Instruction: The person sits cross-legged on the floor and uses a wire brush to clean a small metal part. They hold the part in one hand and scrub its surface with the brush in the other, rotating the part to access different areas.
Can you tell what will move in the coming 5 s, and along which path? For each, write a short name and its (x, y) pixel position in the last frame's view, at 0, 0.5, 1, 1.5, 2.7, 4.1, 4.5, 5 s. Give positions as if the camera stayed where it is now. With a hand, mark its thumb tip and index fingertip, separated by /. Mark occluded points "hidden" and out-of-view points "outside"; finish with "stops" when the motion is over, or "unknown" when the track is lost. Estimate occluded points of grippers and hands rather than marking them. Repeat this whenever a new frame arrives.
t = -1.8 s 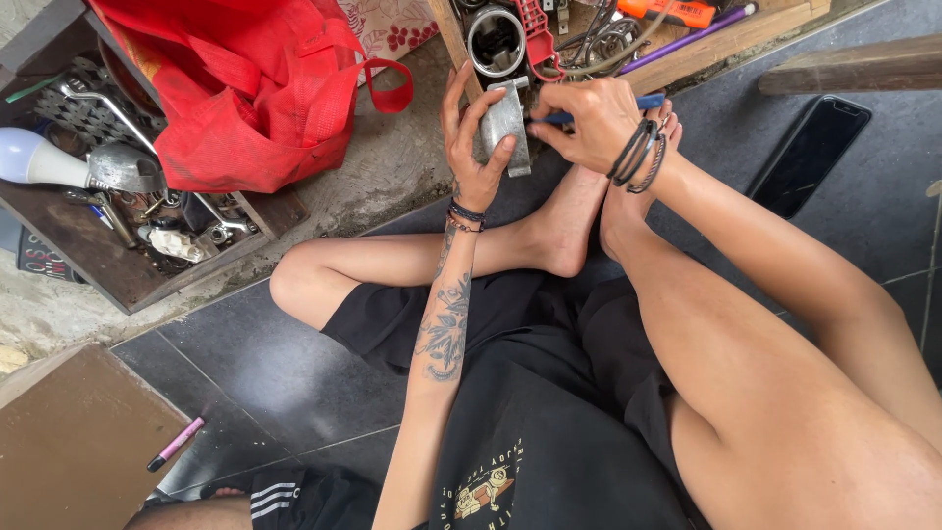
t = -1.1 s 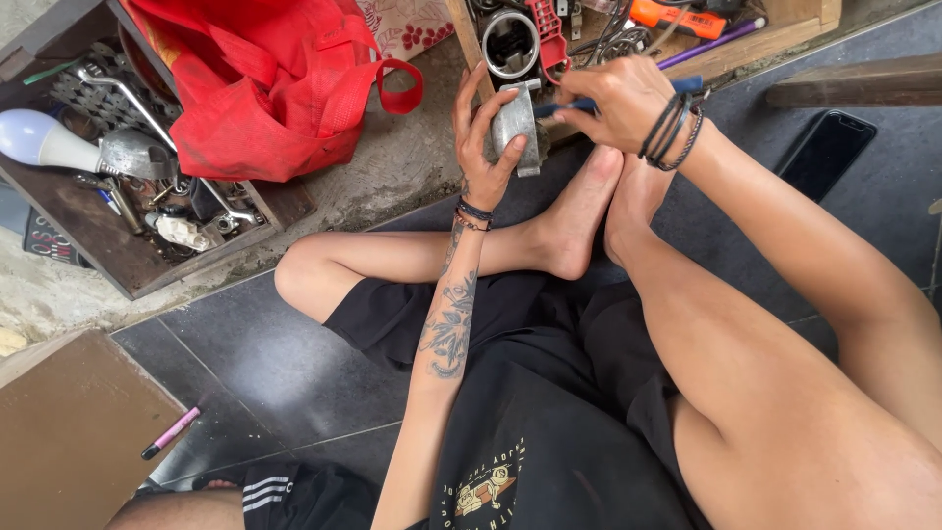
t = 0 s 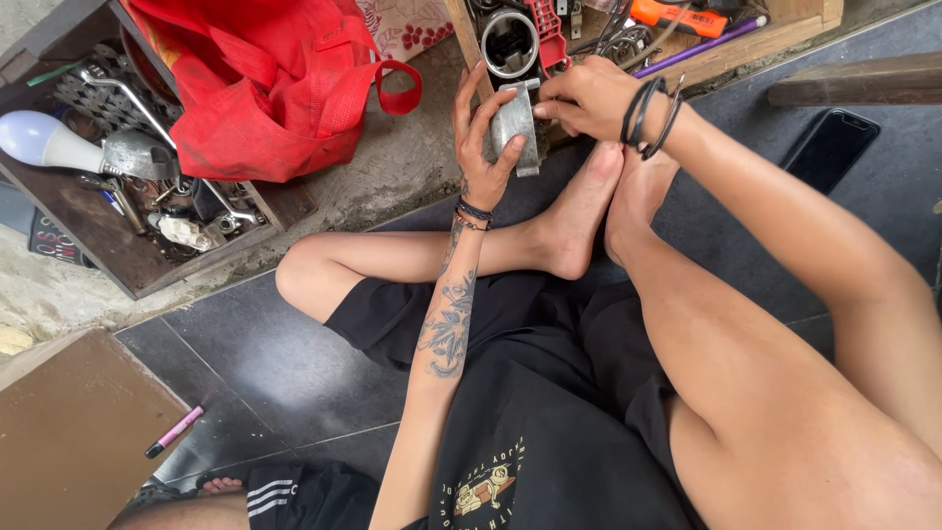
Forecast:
blue-handled wire brush: (574, 100) (583, 127) (573, 124) (596, 84) (596, 141) (598, 155) (595, 141) (596, 150)
right hand: (535, 110)/(561, 120) (564, 111)/(572, 139) (544, 121)/(546, 127) (588, 105)/(600, 102) (587, 126)/(606, 141) (590, 139)/(602, 151) stops

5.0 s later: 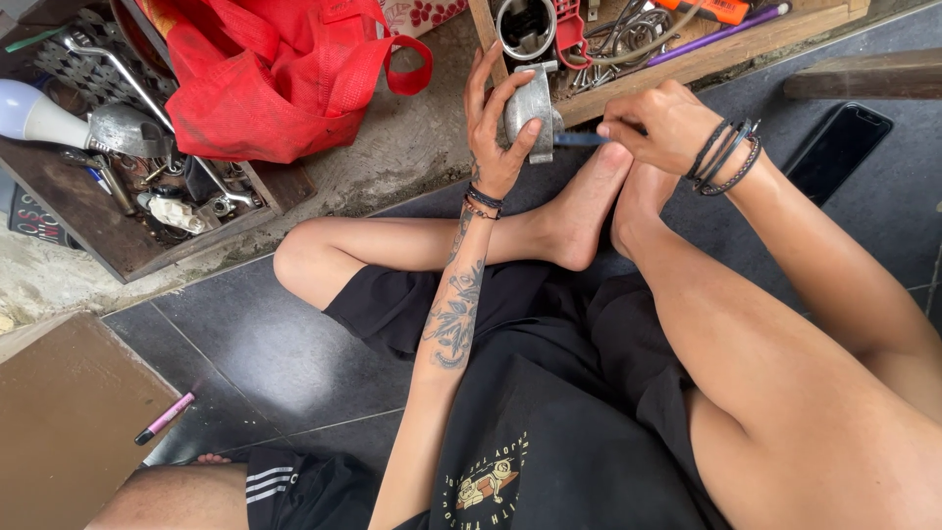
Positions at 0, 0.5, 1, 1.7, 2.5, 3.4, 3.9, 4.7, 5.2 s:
blue-handled wire brush: (608, 140) (609, 119) (608, 137) (614, 101) (587, 177) (569, 160) (587, 191) (584, 167) (582, 166)
right hand: (603, 125)/(621, 138) (602, 110)/(621, 120) (601, 122)/(620, 133) (613, 109)/(613, 103) (562, 154)/(574, 182) (558, 132)/(560, 166) (570, 158)/(576, 190) (573, 137)/(572, 173) (569, 135)/(572, 170)

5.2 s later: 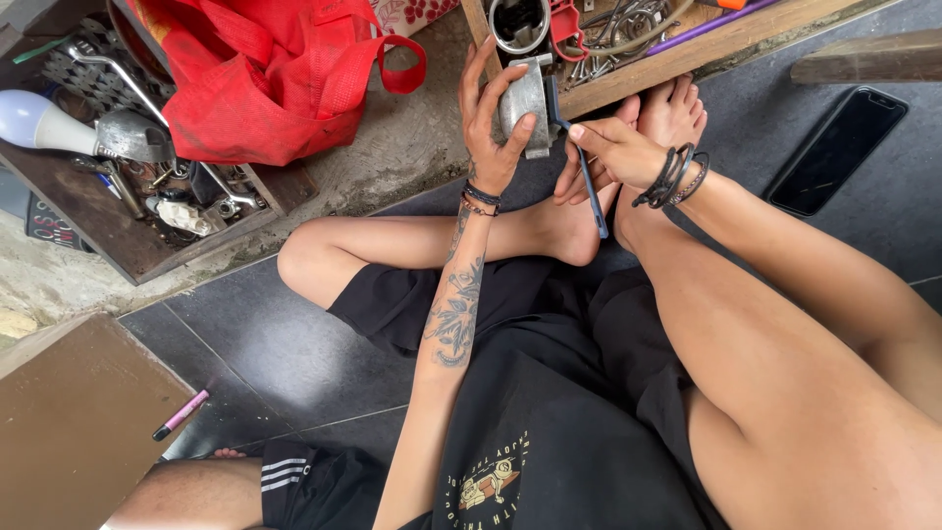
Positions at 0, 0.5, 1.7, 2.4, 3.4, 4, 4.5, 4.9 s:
blue-handled wire brush: (583, 159) (592, 167) (587, 180) (586, 193) (580, 168) (570, 140) (585, 121) (603, 143)
right hand: (569, 128)/(573, 164) (575, 140)/(579, 181) (576, 165)/(581, 163) (573, 178)/(581, 175) (568, 155)/(580, 156) (561, 119)/(572, 123) (572, 100)/(574, 98) (577, 114)/(584, 123)

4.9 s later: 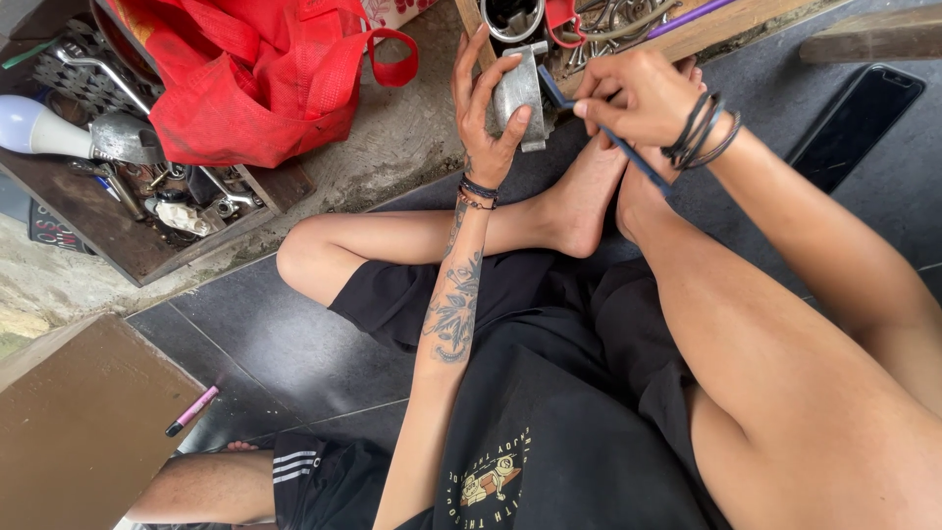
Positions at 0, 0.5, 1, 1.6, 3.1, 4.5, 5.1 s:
blue-handled wire brush: (603, 128) (611, 149) (604, 162) (610, 170) (483, 119) (483, 120) (502, 170)
left hand: (523, 108)/(519, 60) (524, 108)/(518, 61) (525, 108)/(519, 61) (523, 112)/(517, 63) (476, 134)/(476, 88) (480, 138)/(474, 94) (504, 184)/(488, 148)
right hand: (576, 99)/(583, 107) (586, 122)/(594, 123) (577, 124)/(591, 127) (583, 142)/(600, 138) (518, 167)/(499, 62) stops

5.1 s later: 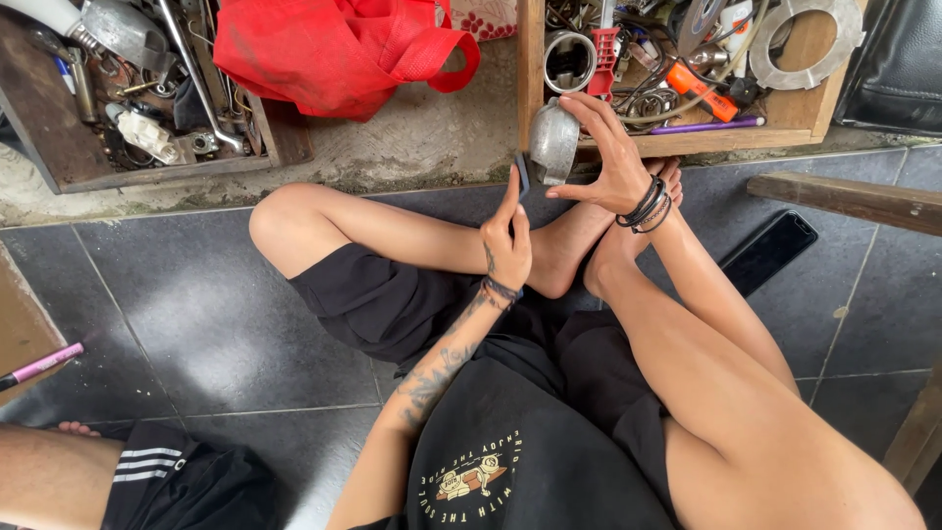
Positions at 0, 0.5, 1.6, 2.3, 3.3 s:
blue-handled wire brush: (518, 191) (521, 152) (631, 165) (622, 175) (632, 124)
left hand: (516, 204)/(512, 168) (512, 172)/(518, 133) (529, 188)/(492, 144) (534, 164)/(497, 112) (537, 173)/(531, 128)
right hand: (548, 192)/(560, 99) (546, 190)/(570, 95) (644, 170)/(625, 168) (610, 175)/(634, 175) (616, 124)/(656, 130)

